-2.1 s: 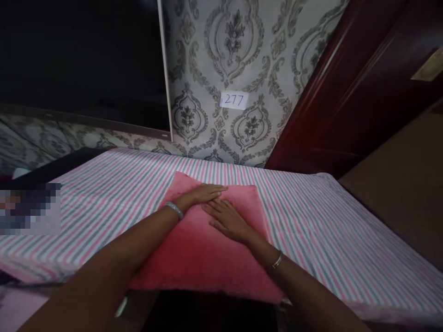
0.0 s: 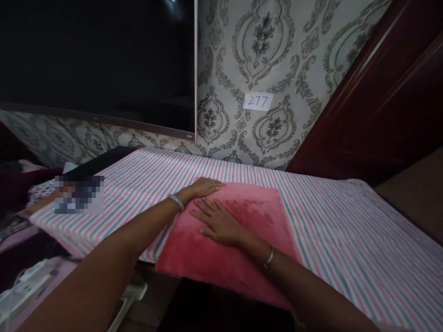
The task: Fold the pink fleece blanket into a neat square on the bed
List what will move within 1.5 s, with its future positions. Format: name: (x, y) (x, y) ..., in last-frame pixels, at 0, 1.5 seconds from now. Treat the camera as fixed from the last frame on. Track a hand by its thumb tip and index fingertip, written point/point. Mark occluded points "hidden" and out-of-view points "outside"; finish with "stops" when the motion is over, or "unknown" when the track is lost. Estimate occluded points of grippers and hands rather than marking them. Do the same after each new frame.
left hand: (219, 188)/(224, 185) (200, 189)/(194, 188)

